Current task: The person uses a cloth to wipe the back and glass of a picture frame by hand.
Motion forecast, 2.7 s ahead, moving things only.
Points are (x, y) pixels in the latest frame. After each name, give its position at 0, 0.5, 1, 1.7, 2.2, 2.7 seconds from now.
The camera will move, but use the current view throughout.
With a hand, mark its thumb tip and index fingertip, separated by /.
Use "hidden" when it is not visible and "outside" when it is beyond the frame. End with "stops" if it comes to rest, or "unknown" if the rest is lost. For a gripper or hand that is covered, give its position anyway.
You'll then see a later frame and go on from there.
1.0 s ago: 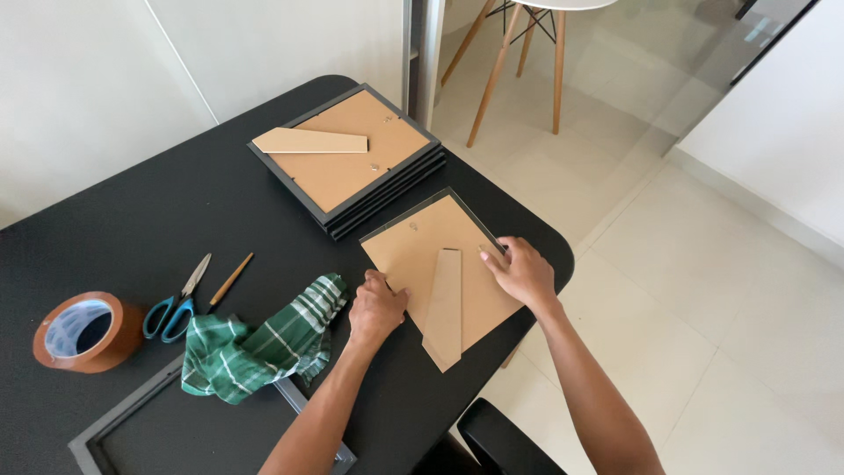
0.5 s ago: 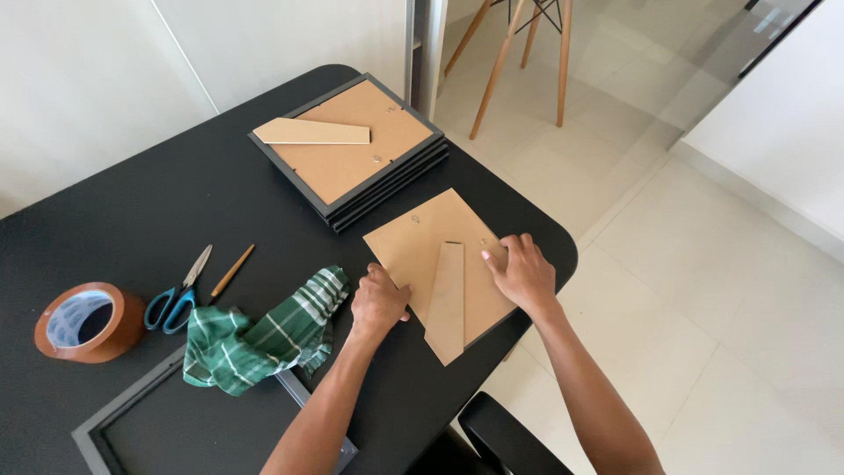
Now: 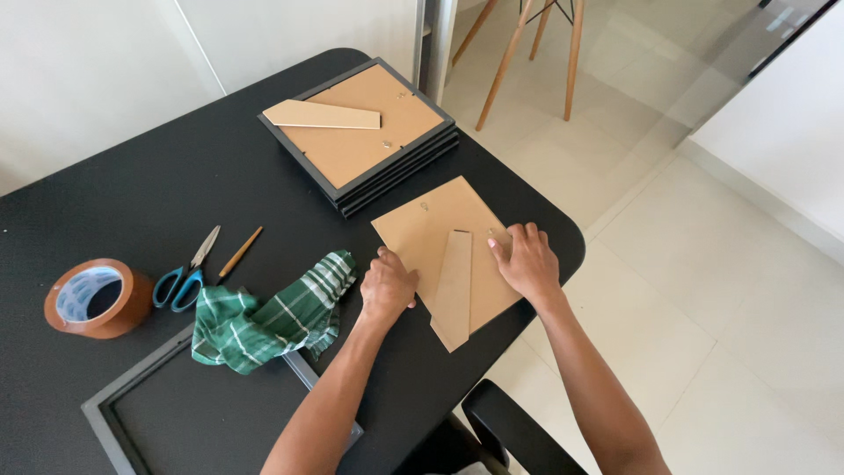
dark gray picture frame: (220, 410) (220, 410) (211, 437) (178, 454) outside outside
green plaid cloth: (269, 318) (269, 318) (269, 308) (278, 270) (251, 297) (242, 257)
left hand: (414, 276)/(381, 257) (342, 319)/(333, 324) (125, 450)/(92, 471) (75, 443)/(85, 430) outside/(9, 459) outside
right hand: (494, 241)/(510, 236) (407, 270)/(415, 242) (275, 330)/(224, 317) (224, 275)/(231, 259) (180, 328)/(150, 313) (178, 259)/(151, 238)

